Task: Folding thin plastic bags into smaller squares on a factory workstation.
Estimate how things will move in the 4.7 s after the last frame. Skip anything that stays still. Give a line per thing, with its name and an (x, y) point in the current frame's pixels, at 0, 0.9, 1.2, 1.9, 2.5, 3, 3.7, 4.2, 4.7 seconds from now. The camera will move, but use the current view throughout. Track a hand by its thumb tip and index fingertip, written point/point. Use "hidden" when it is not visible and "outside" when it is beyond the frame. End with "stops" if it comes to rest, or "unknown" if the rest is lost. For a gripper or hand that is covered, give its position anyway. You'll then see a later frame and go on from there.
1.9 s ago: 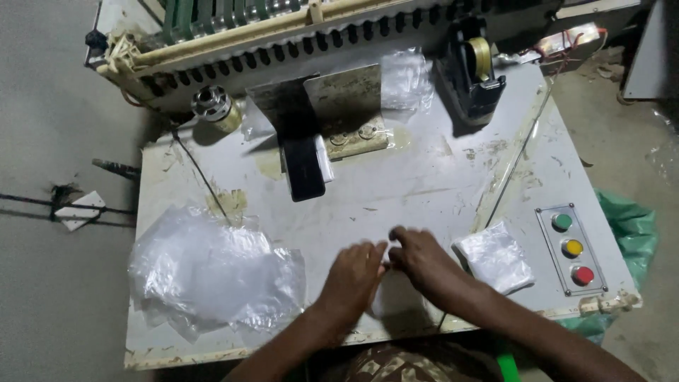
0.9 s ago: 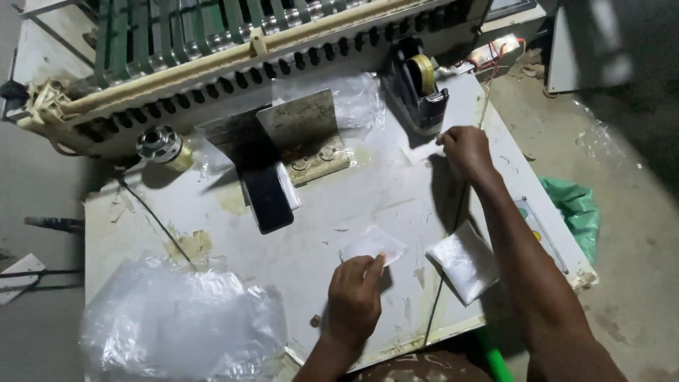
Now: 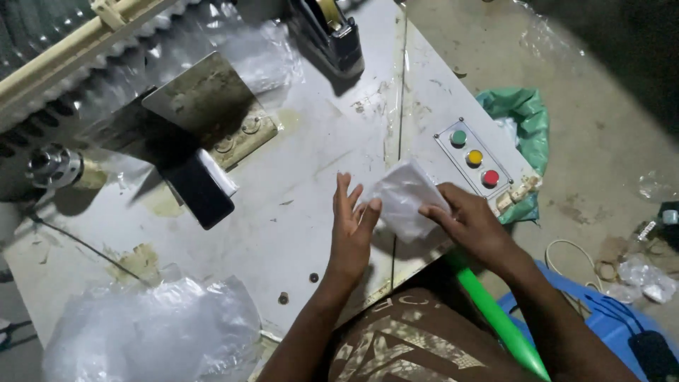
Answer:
stack of clear plastic bags: (260, 58) (260, 58) (260, 58) (260, 58) (290, 40) (355, 113) (299, 309) (268, 291) (299, 237)
stack of clear plastic bags: hidden hidden hidden hidden hidden hidden (337, 200) (382, 203) (375, 167)
left hand: (376, 201)/(352, 179) (304, 231)/(284, 208) (282, 229)/(257, 212) (283, 231)/(266, 211) (290, 236)/(272, 213) (335, 125)/(356, 128) (288, 328)/(272, 342) (253, 293)/(254, 284) (273, 244)/(284, 241)
right hand: (421, 213)/(430, 204) (546, 153)/(552, 150) (418, 105)/(414, 94) (262, 40)/(264, 65) (276, 53)/(278, 49) (401, 146)/(397, 135) (328, 267)/(290, 232) (375, 192)/(368, 186) (348, 185)/(325, 153)

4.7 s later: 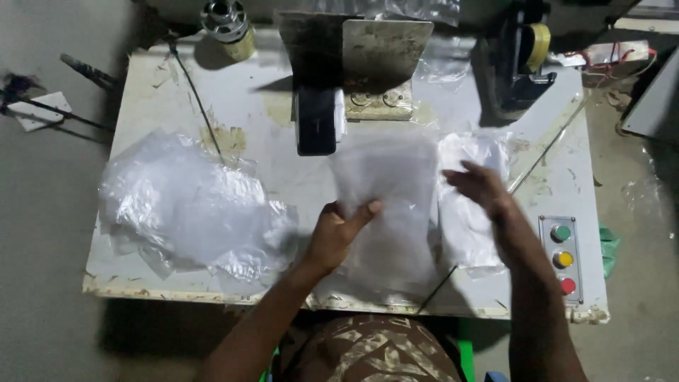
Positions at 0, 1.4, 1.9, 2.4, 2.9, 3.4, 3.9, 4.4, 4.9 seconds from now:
stack of clear plastic bags: (387, 212) (371, 303) (384, 244) (410, 219) (354, 275) (399, 211) (371, 242) (383, 240) (377, 236)
single clear plastic bag: hidden hidden hidden (260, 252) (326, 289) (386, 215) (385, 247) (385, 242) (377, 238)
left hand: (377, 203)/(379, 207) (359, 305)/(353, 299) (361, 239)/(361, 216) (262, 237)/(256, 241) (346, 288)/(347, 260) (378, 245)/(387, 221) (403, 274)/(408, 253) (375, 251)/(367, 210) (363, 246)/(362, 216)
right hand: (502, 202)/(463, 161) (400, 286)/(369, 293) (396, 271)/(404, 257) (404, 234)/(408, 215) (372, 279)/(361, 261) (412, 238)/(401, 210) (405, 240)/(401, 251) (411, 229)/(415, 200) (390, 248)/(397, 213)

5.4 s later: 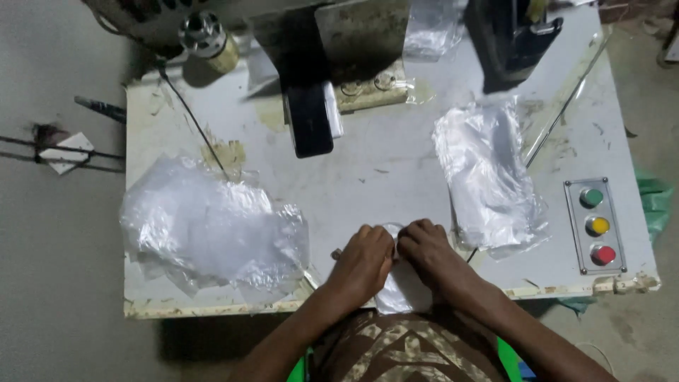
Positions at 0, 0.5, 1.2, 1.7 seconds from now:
stack of clear plastic bags: (399, 274) (402, 262) (391, 219) (416, 208)
single clear plastic bag: (399, 276) (402, 262) (391, 219) (416, 208)
left hand: (391, 258)/(389, 253) (388, 250)/(394, 226) (388, 247)/(400, 228) (415, 233)/(426, 217)
right hand: (408, 258)/(396, 251) (399, 242)/(400, 240) outside/(529, 13) (477, 147)/(479, 128)

